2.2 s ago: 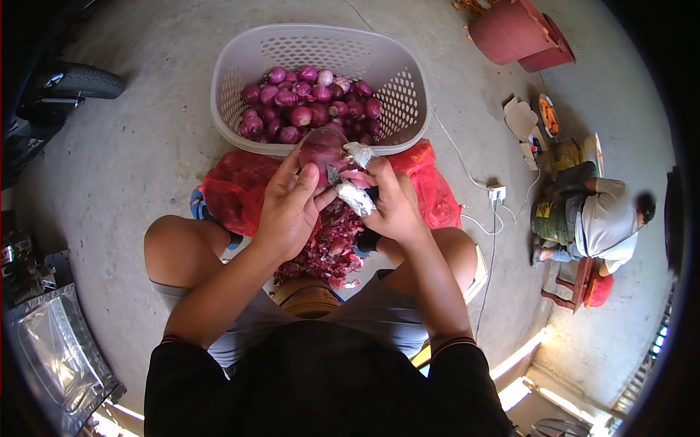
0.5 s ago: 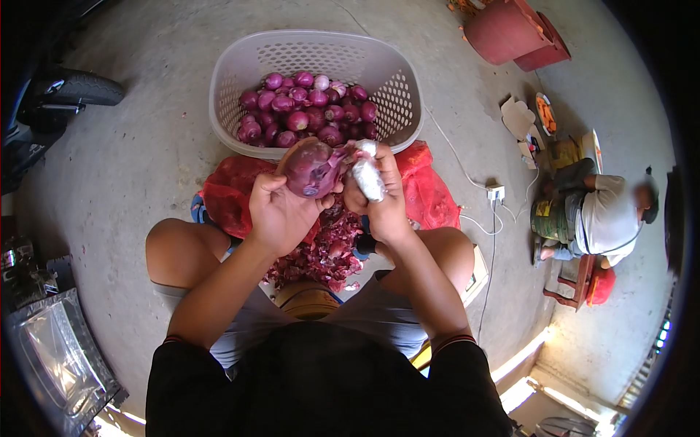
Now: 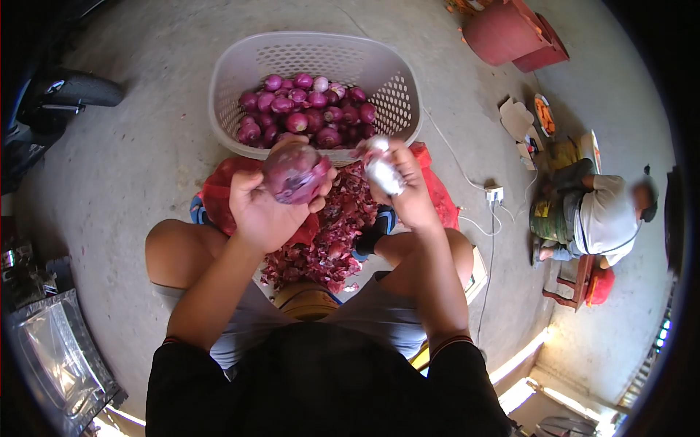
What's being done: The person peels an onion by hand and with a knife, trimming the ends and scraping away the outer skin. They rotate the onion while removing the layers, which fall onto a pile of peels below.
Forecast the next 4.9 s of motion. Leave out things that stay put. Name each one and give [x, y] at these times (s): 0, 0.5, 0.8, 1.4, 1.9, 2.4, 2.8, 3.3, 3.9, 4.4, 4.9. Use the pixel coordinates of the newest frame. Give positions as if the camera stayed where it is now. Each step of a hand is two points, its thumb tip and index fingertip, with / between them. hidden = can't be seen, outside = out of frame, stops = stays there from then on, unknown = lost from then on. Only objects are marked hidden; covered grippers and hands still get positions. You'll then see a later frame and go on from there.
large red onion: [294, 173] [309, 172] [311, 175] [309, 178] [301, 173] [334, 188] [332, 184] [318, 167] [314, 155] [317, 159] [319, 162]
small knife with dark handle: hidden [369, 194] [360, 192] [361, 188] [372, 182] [370, 195] [371, 195] [372, 178] [349, 180] [350, 184] [355, 182]
left hand: [249, 170]/[304, 138] [278, 170]/[315, 147] [282, 172]/[320, 149] [277, 173]/[317, 153] [267, 171]/[308, 144] [316, 177]/[335, 161] [319, 174]/[334, 162] [303, 159]/[314, 141] [303, 162]/[302, 124] [299, 167]/[311, 127] [304, 159]/[313, 133]
right hand: [371, 168]/[366, 148] [355, 206]/[357, 155] [343, 203]/[349, 166] [345, 192]/[346, 166] [360, 189]/[362, 160] [363, 213]/[373, 163] [366, 210]/[378, 165] [378, 194]/[381, 163] [363, 199]/[365, 149] stops

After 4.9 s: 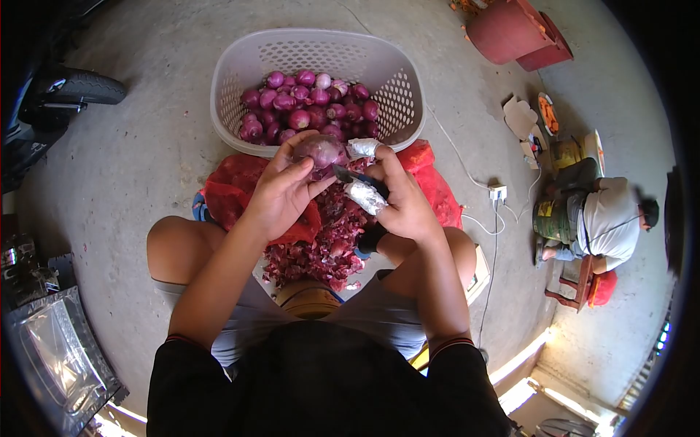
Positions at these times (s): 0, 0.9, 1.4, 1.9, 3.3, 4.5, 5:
large red onion: [320, 158] [325, 169] [324, 178] [324, 180] [318, 187] [317, 179] [315, 172]
left hand: [305, 156]/[315, 129] [310, 182]/[323, 133] [305, 177]/[329, 146] [304, 174]/[332, 150] [290, 173]/[334, 159] [285, 160]/[335, 149] [285, 168]/[322, 135]
right hand: [368, 201]/[367, 148] [347, 203]/[353, 150] [351, 204]/[352, 163] [351, 204]/[354, 169] [341, 198]/[342, 174] [350, 185]/[343, 165] [348, 199]/[345, 154]

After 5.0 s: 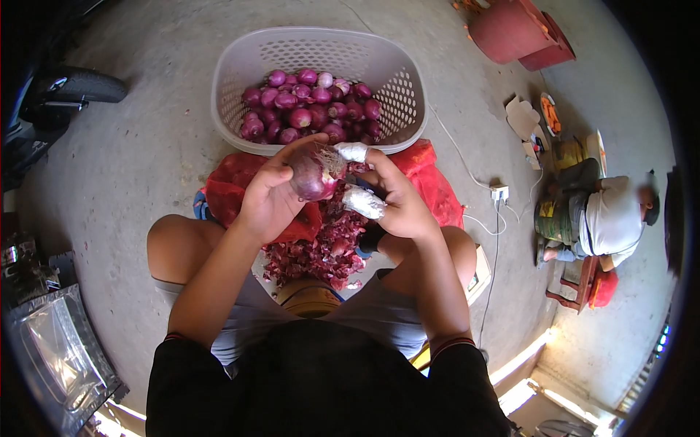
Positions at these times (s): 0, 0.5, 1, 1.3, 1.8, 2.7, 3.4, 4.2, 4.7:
small knife with dark handle: [355, 187] hidden hidden hidden hidden hidden [365, 180] [376, 169] [349, 184]
left hand: [285, 167]/[322, 134] [322, 204]/[311, 136] [325, 212]/[311, 145] [325, 209]/[309, 146] [330, 210]/[316, 153] [285, 161]/[315, 131] [299, 169]/[325, 141] [288, 166]/[326, 141] [305, 169]/[321, 135]
right hand: [349, 199]/[346, 153] [347, 194]/[354, 141] [342, 196]/[349, 148] [339, 193]/[344, 151] [346, 182]/[341, 151] [373, 210]/[368, 169] [356, 195]/[357, 156] [370, 185]/[370, 143] [348, 194]/[354, 152]

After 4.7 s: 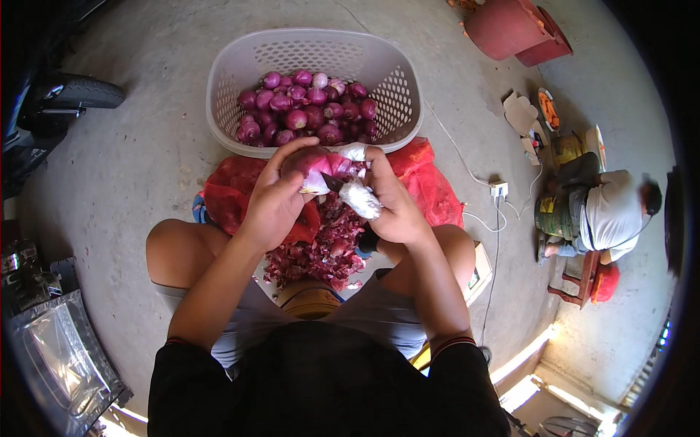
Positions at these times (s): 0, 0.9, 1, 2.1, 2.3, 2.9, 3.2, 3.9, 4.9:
large red onion: [310, 170] [303, 178] [303, 179] [291, 179] [289, 178] [287, 180] [290, 183] [278, 172] [292, 160]
left hand: [296, 172]/[313, 137] [301, 187]/[294, 150] [298, 187]/[296, 149] [321, 199]/[278, 160] [320, 196]/[276, 161] [320, 195]/[271, 170] [321, 198]/[277, 175] [297, 189]/[257, 154] [257, 157]/[290, 140]
right hand: [342, 195]/[347, 153] [342, 181]/[339, 152] [345, 180]/[343, 151] [331, 202]/[334, 163] [328, 200]/[329, 164] [338, 188]/[338, 153] [330, 200]/[329, 161] [348, 185]/[346, 150] [317, 205]/[326, 166]

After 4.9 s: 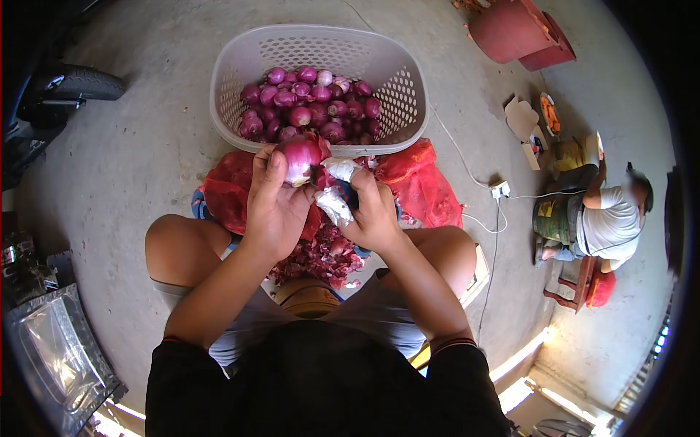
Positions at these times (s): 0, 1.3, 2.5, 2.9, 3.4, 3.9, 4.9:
large red onion: [301, 157] [308, 159] [327, 212] [320, 179] [311, 168] [309, 166] [310, 175]
small knife with dark handle: [340, 188] [353, 193] [363, 194] [372, 171] [352, 184] stops
left hand: [265, 153]/[298, 137] [290, 172]/[284, 145] [321, 225]/[345, 180] [312, 204]/[325, 154] [325, 198]/[313, 140] [327, 198]/[299, 136] [326, 203]/[314, 151]
right hand: [324, 204]/[335, 165] [329, 203]/[352, 159] [370, 218]/[375, 168] [390, 195]/[390, 149] [355, 209]/[358, 166] [348, 204]/[367, 163] [345, 204]/[354, 156]

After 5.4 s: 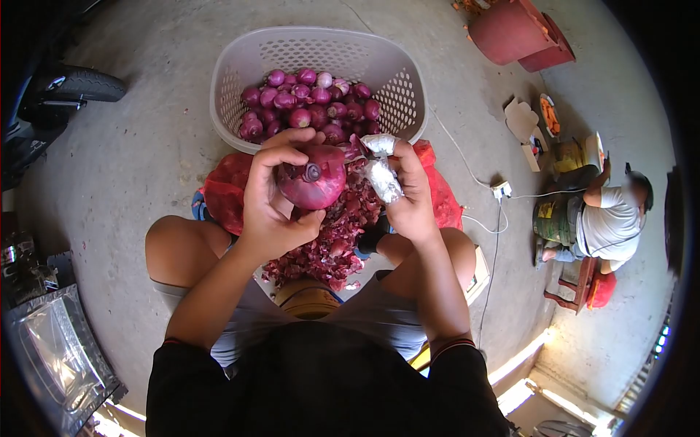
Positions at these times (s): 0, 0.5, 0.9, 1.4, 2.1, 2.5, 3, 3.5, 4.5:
large red onion: [313, 177] [305, 166] [305, 168] [305, 166] [303, 171] [314, 162] [321, 174] [316, 180] [318, 179]
small knife with dark handle: [372, 160] [353, 187] [350, 186] [360, 175] [353, 174] [375, 155] [357, 188] stops
left hand: [322, 211]/[304, 156] [325, 199]/[292, 139] [327, 200]/[293, 143] [321, 198]/[285, 140] [309, 190]/[293, 141] [316, 190]/[298, 136] [332, 202]/[318, 147] [331, 206]/[328, 152] [324, 209]/[325, 150]
right hand: [365, 175]/[371, 139] [340, 208]/[350, 167] [339, 205]/[346, 167] [347, 191]/[361, 149] [344, 193]/[346, 159] [370, 175]/[378, 138] [361, 210]/[365, 161] [367, 218]/[356, 172] [362, 212]/[354, 167]

